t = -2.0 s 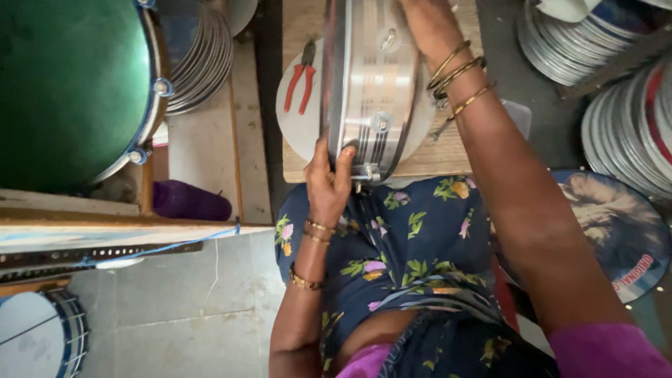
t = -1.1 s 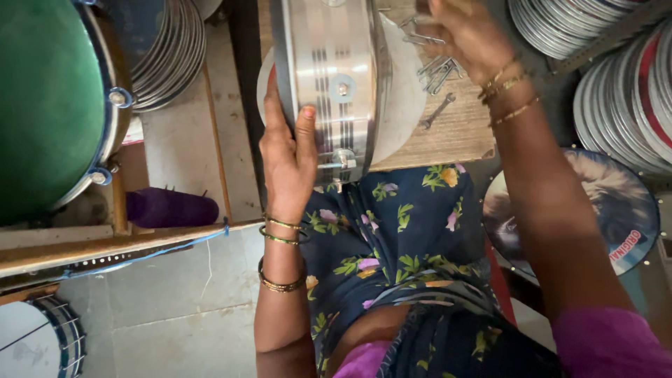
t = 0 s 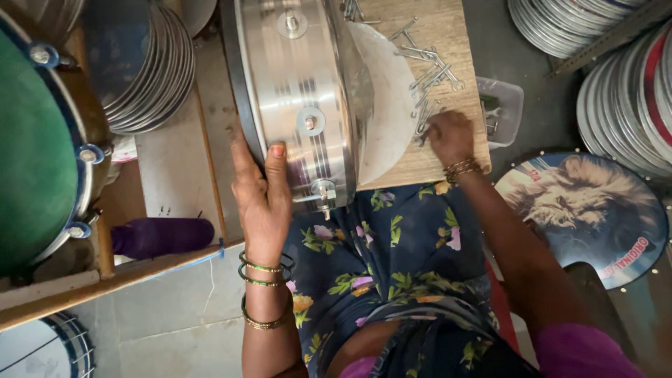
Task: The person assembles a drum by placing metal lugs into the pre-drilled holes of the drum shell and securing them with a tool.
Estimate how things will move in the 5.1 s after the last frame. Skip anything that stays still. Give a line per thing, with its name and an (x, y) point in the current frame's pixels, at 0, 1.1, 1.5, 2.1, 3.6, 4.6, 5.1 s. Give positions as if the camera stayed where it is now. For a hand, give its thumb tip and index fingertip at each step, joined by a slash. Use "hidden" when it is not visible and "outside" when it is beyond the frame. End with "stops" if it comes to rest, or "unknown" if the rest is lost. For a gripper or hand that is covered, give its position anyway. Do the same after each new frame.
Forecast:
silver metal drum: (296, 100) (296, 112) (283, 115) (275, 120) (284, 122) (283, 119) (291, 106)
metal hook tension rod: hidden (423, 100) (299, 129) (266, 135) (270, 143) (276, 141) (285, 119)
left hand: (277, 147)/(243, 120) (286, 154)/(230, 115) (288, 157)/(254, 127) (242, 153)/(232, 139) (237, 154)/(226, 139) (296, 165)/(201, 128) (288, 145)/(237, 109)
right hand: (435, 125)/(431, 121) (428, 98)/(435, 64) (317, 127)/(326, 110) (297, 134)/(301, 104) (306, 143)/(335, 91) (313, 138)/(334, 93) (324, 118)/(346, 66)

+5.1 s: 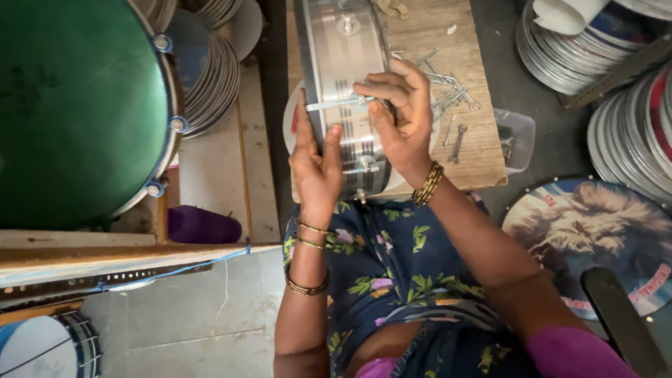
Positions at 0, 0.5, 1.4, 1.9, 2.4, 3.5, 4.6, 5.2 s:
metal hook tension rod: (338, 103) (322, 96) (334, 95) (334, 96) (333, 97) (345, 100) (343, 101) (343, 107)
small metal nut: hidden hidden hidden (387, 82) (370, 83) (381, 87) (381, 91) (379, 96)
left hand: (337, 126)/(299, 91) (321, 119)/(283, 89) (331, 120)/(292, 90) (331, 121)/(288, 89) (328, 123)/(284, 90) (340, 131)/(300, 98) stops
right hand: (370, 104)/(394, 61) (493, 61)/(496, 50) (436, 127)/(438, 124) (390, 90)/(389, 71) (370, 90)/(367, 75) (379, 86)/(384, 83) (381, 97)/(381, 87) (378, 101)/(379, 90)

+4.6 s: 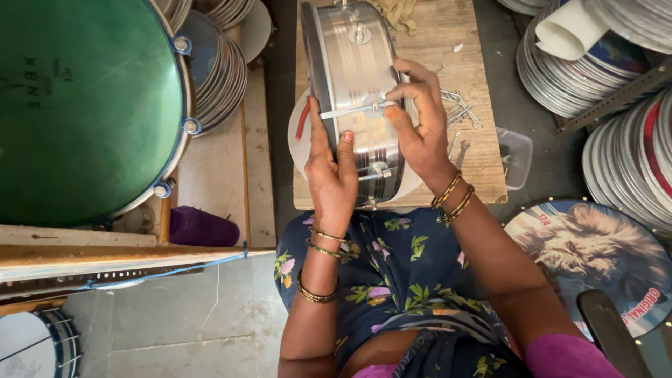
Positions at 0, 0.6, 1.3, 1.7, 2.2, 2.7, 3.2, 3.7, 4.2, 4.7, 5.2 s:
silver metal drum: (353, 101) (352, 104) (353, 104) (358, 122) (351, 122) (357, 120) (355, 121) (352, 125) (354, 124) stops
metal hook tension rod: (353, 110) (352, 116) (354, 122) (365, 178) (356, 181) (362, 179) stops
small metal nut: (390, 103) (388, 107) (392, 113) (397, 170) stops
left hand: (345, 136)/(307, 98) (346, 140)/(309, 103) (349, 143)/(313, 110) (358, 194)/(324, 163) (351, 199)/(315, 171) (357, 195)/(320, 167) (357, 195)/(319, 166) (354, 195)/(317, 166) (355, 194)/(318, 163) stops
right hand: (390, 109)/(390, 99) (387, 112)/(388, 101) (388, 121)/(391, 107) (396, 177)/(399, 162) (388, 175)/(391, 162) (396, 163)/(416, 112) (390, 175)/(392, 163) (391, 173)/(392, 161) (384, 174)/(391, 163) (385, 168)/(391, 160) (391, 167)/(395, 160)

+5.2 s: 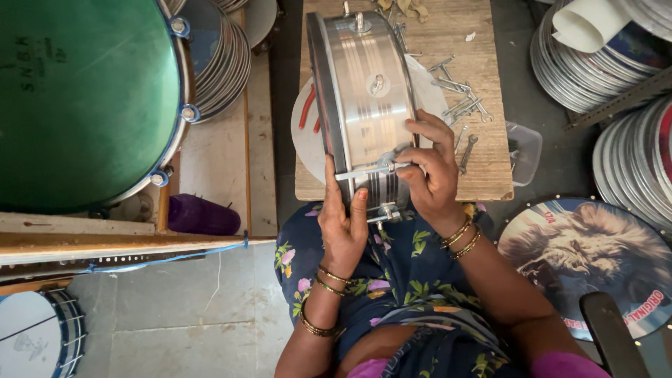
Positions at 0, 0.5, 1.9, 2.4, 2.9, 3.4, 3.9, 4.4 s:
silver metal drum: (362, 113) (361, 112) (358, 113) (365, 113) (362, 109) (363, 114) (364, 114) (378, 107)
metal hook tension rod: (368, 172) (366, 171) (364, 172) (370, 167) (363, 165) (362, 170) (364, 194) (376, 200)
small metal nut: (401, 166) (396, 167) (393, 168) (393, 165) (385, 165) (387, 170) (385, 192) (399, 201)
left hand: (362, 189)/(324, 158) (361, 188)/(324, 156) (357, 190)/(320, 158) (336, 164)/(301, 127) (343, 96)/(311, 60) (341, 107)/(308, 66) (342, 135)/(316, 99) (354, 147)/(326, 115)
right hand: (397, 165)/(401, 157) (393, 169)/(402, 159) (390, 170)/(393, 159) (395, 162)/(394, 156) (385, 166)/(386, 156) (382, 176)/(389, 163) (462, 141)/(457, 129) (487, 113)/(490, 107)

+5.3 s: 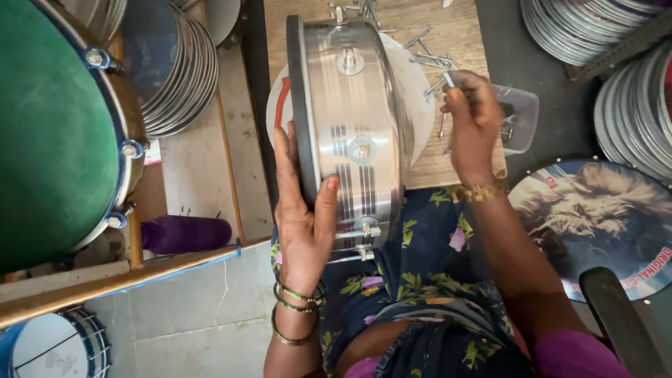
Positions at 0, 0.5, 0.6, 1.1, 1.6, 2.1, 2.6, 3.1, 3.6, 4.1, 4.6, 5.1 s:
silver metal drum: (346, 136) (343, 148) (340, 155) (342, 166) (344, 154) (325, 158) (302, 173) (297, 177) (298, 178) (290, 181) (297, 173) (310, 149)
metal hook tension rod: (354, 233) (354, 244) (355, 246) (351, 258) (355, 236) (338, 236) (338, 252) (339, 255) (341, 256) (343, 255) (356, 243) (363, 228)
small metal nut: (375, 231) (376, 241) (376, 243) (371, 258) (374, 234) (370, 229) (365, 240) (367, 241) (369, 241) (369, 238) (381, 226) (381, 218)
metal hook tension rod: (448, 81) (334, 206) (337, 197) (334, 222) (303, 179) (229, 192) (282, 195) (287, 198) (293, 188) (289, 187) (307, 172) (307, 160)
left hand: (329, 178)/(274, 130) (332, 185)/(324, 153) (337, 188)/(322, 156) (326, 194)/(335, 171) (323, 180)/(317, 170) (248, 189)/(247, 176) (272, 214)/(254, 197) (274, 215)/(257, 204) (277, 209)/(264, 192) (264, 210)/(250, 201) (315, 215)/(265, 194) (327, 192)/(254, 172)
right hand: (452, 92)/(451, 79) (336, 189)/(330, 187) (338, 185)/(328, 181) (342, 206)/(328, 205) (363, 156)/(336, 134) (343, 161)/(342, 138) (323, 182)/(319, 159) (320, 185)/(318, 159) (324, 176)/(317, 157) (322, 175)/(312, 159) (346, 151)/(339, 137) (346, 150)/(343, 138)

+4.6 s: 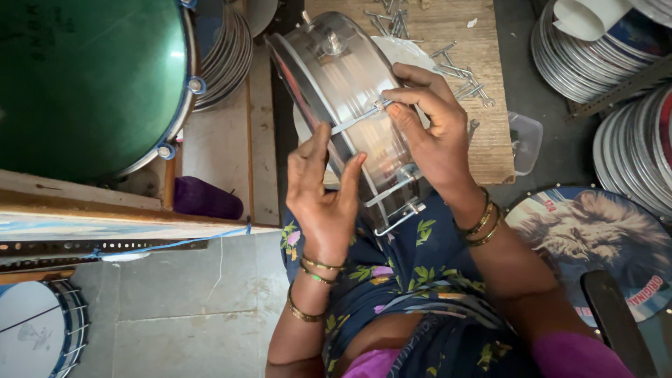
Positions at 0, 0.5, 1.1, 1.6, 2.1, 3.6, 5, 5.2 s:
silver metal drum: (349, 118) (364, 99) (391, 84) (380, 91) (402, 88) (383, 107) stops
metal hook tension rod: (391, 190) (399, 177) (404, 160) (388, 162) (405, 162) (398, 191) stops
small metal nut: (417, 175) (418, 168) (419, 159) (402, 161) (420, 161) (412, 190) stops
metal hook tension rod: (358, 119) (359, 108) (381, 80) (360, 82) (390, 81) (386, 113) stops
left hand: (359, 157)/(323, 126) (371, 141)/(315, 108) (372, 109)/(337, 72) (353, 111)/(316, 75) (375, 107)/(343, 67) (372, 140)/(337, 98) stops
right hand: (392, 109)/(389, 94) (393, 107)/(393, 95) (497, 92)/(508, 81) (483, 111)/(485, 106) (479, 114)/(482, 110) (426, 109)/(424, 99) (419, 115)/(428, 104) (417, 122)/(429, 107)

